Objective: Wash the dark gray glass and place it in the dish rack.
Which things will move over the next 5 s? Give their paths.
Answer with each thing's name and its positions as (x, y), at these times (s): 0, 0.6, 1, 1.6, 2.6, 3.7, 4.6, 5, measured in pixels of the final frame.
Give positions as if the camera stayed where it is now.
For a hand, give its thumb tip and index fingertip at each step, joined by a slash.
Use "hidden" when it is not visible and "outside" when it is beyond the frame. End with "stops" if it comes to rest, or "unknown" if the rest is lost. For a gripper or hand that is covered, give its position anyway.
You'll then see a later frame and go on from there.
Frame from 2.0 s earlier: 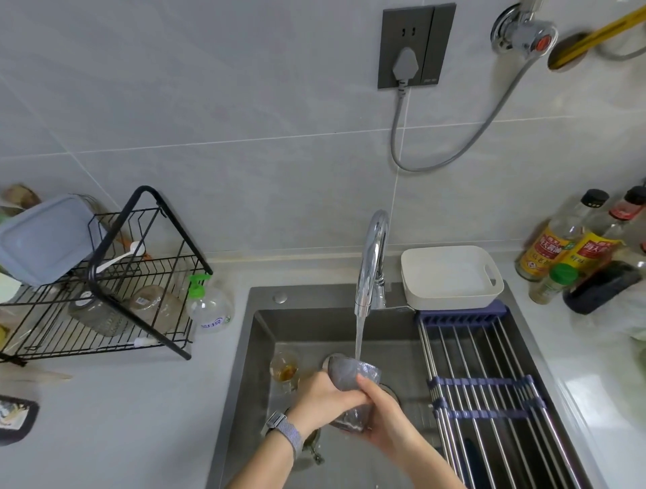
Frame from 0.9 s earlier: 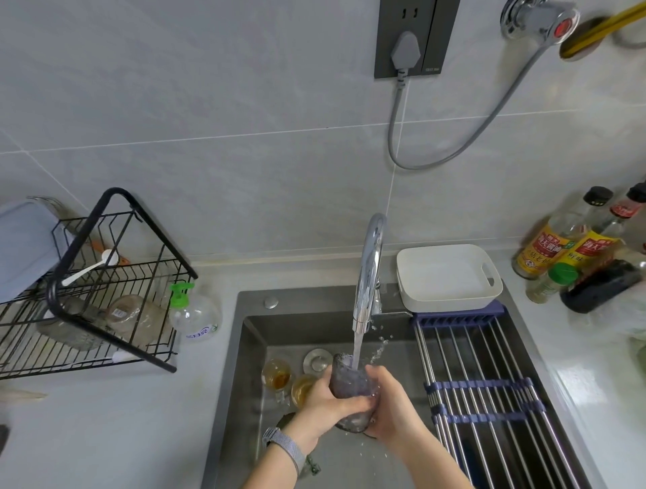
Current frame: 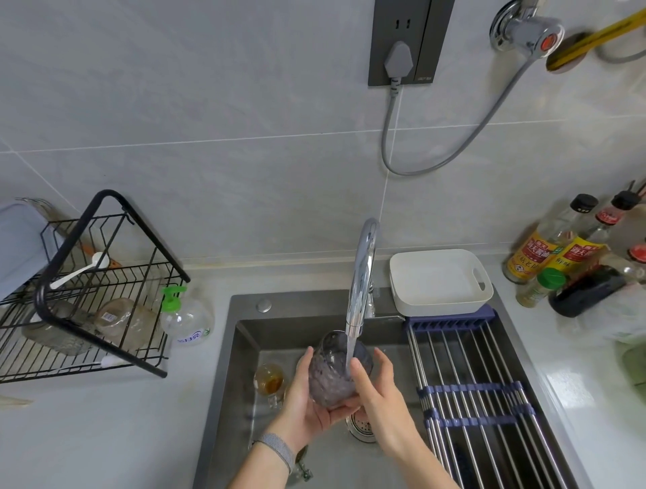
dark gray textured glass: (338, 371) (339, 385) (335, 388) (333, 389) (335, 375) (323, 369) (331, 367) (330, 375)
left hand: (317, 348)/(350, 370) (330, 358)/(353, 392) (321, 363)/(351, 408) (324, 364)/(353, 380) (324, 360)/(349, 369) (307, 349)/(339, 366) (314, 350)/(346, 367) (314, 352)/(348, 381)
right hand: (345, 363)/(364, 347) (343, 416)/(356, 405) (361, 410)/(373, 410) (338, 426)/(360, 413) (320, 398)/(334, 384) (328, 398)/(338, 396) (322, 387)/(333, 390) (325, 400)/(354, 400)

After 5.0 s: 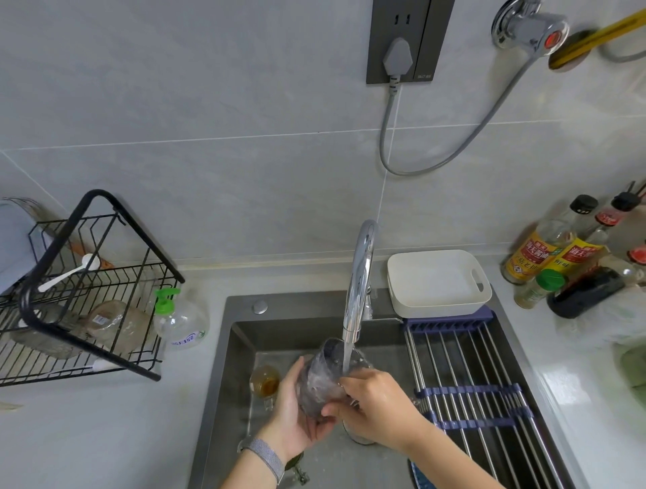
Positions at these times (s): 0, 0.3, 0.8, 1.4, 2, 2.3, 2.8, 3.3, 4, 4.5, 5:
dark gray textured glass: (327, 379) (330, 386) (329, 387) (319, 377) (325, 376) (321, 376) (320, 372) (326, 368) (339, 372) (350, 377) (336, 382)
left hand: (311, 356)/(345, 385) (324, 362)/(347, 380) (313, 363)/(347, 382) (307, 354)/(341, 380) (313, 354)/(343, 368) (304, 352)/(333, 368) (307, 352)/(336, 364) (315, 350)/(339, 358) (316, 351)/(346, 370) (349, 364)/(340, 358) (309, 359)/(330, 367)
right hand: (321, 406)/(351, 405) (322, 379)/(329, 392) (323, 410)/(349, 407) (321, 403)/(338, 392) (312, 405)/(339, 397) (324, 398)/(333, 384) (317, 388)/(333, 385) (319, 384)/(338, 384) (311, 396)/(339, 355) (342, 374)/(343, 360) (353, 342)/(328, 358)

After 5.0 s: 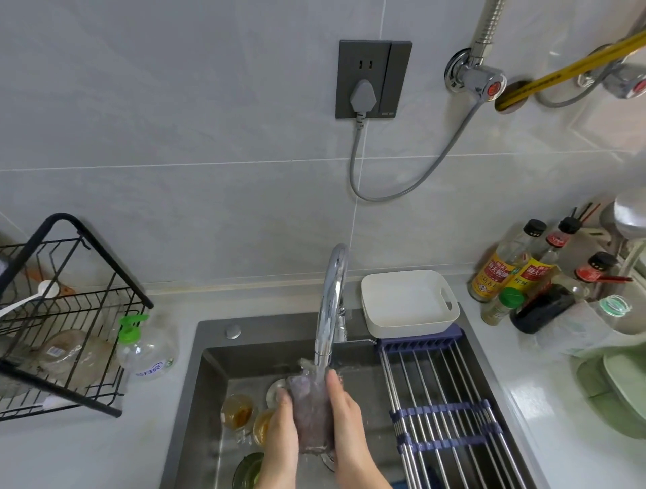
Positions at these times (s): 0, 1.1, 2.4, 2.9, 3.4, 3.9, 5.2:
dark gray textured glass: (312, 408) (317, 398) (316, 402) (325, 410) (320, 410) (326, 409) (296, 418)
left hand: (284, 384)/(306, 392) (301, 360)/(327, 371) (305, 370)/(323, 379) (342, 409)/(308, 374) (334, 427)/(325, 389) (282, 395)/(295, 388) (320, 432)/(299, 394)
right hand: (328, 366)/(303, 383) (322, 370)/(319, 376) (321, 368)/(327, 383) (351, 370)/(311, 382) (304, 425)/(314, 390) (295, 443)/(323, 389) (366, 348)/(367, 338)

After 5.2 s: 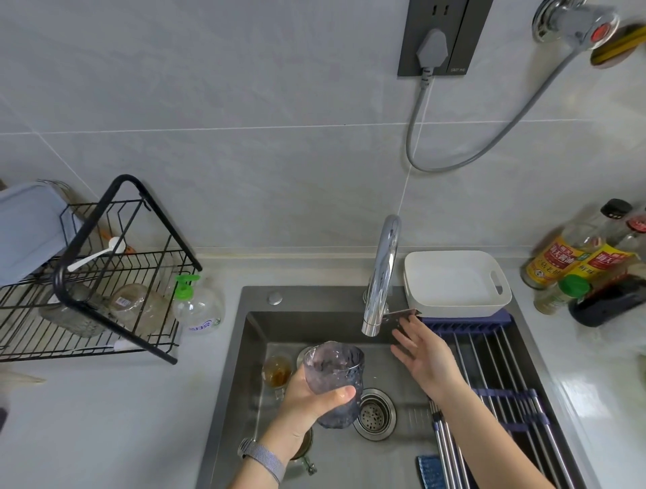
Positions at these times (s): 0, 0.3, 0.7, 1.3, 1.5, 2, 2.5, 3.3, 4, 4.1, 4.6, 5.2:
dark gray textured glass: (335, 383) (342, 390) (344, 413) (341, 407) (340, 407) (340, 398) (277, 442) outside outside outside hidden hidden
left hand: (360, 399)/(338, 362) (365, 404)/(344, 372) (370, 420)/(341, 391) (362, 393)/(353, 407) (360, 385)/(346, 403) (357, 404)/(337, 381) (300, 463)/(282, 408) outside/(22, 413) (1, 352)/outside outside unknown
right hand: (406, 325)/(407, 315) (374, 369)/(343, 376) (336, 413)/(323, 403) (340, 379)/(322, 399) (341, 374)/(323, 406) (335, 388)/(328, 383) (271, 445)/(268, 410) (174, 437)/(172, 431) (195, 433)/(196, 425) (195, 435)/(197, 427) unknown

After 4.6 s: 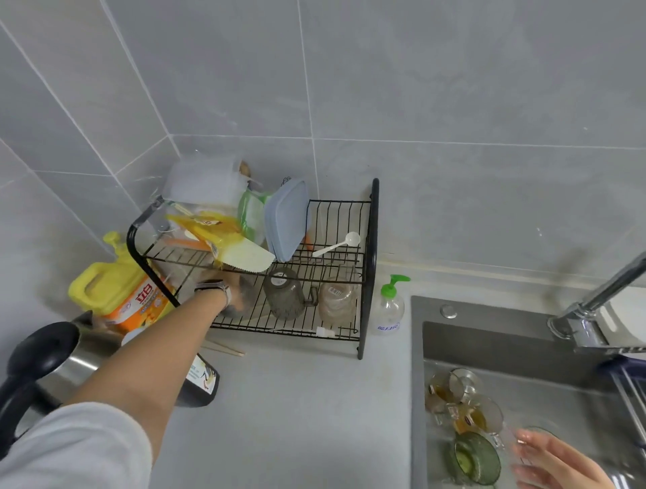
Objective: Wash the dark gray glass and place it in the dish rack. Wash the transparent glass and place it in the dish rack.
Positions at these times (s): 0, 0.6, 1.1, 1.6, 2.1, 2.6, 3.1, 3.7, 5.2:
smoky gray mug with handle: (285, 292) (285, 292) (285, 292) (286, 293) (268, 303) (257, 301) stops
amber-tinted glass cup: (337, 302) (337, 302) (337, 302) (337, 302) (337, 302) (340, 299) (320, 303) (311, 303) (311, 303)

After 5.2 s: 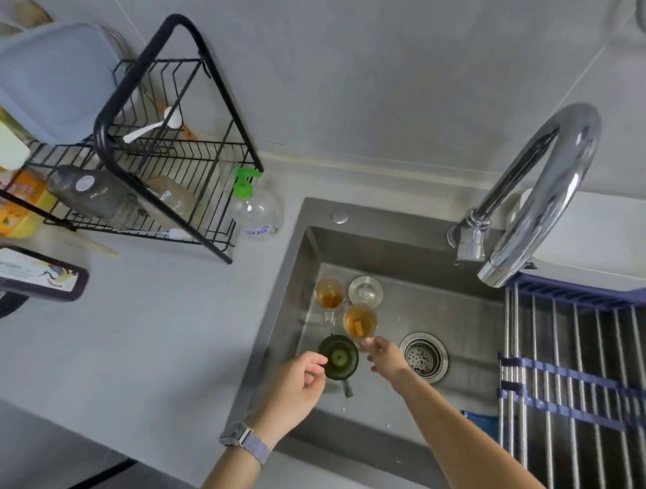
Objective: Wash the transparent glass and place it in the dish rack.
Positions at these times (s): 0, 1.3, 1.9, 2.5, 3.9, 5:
transparent glass mug with blue sticker: (360, 323) (397, 367) (394, 359) (421, 335) (402, 371) (429, 327)
chrome faucet lever: (505, 263) (505, 263) (505, 263) (495, 266) (523, 270) (523, 270)
left hand: (322, 370)/(330, 359) (415, 408)/(399, 341) (425, 391)/(411, 345) (456, 366)/(437, 313) (443, 355)/(425, 364) (463, 377)/(457, 300)
right hand: (367, 339)/(364, 347) (453, 370)/(460, 403) (482, 307)/(479, 313) (512, 272)/(493, 261) (446, 381)/(429, 392) (438, 364)/(440, 348)

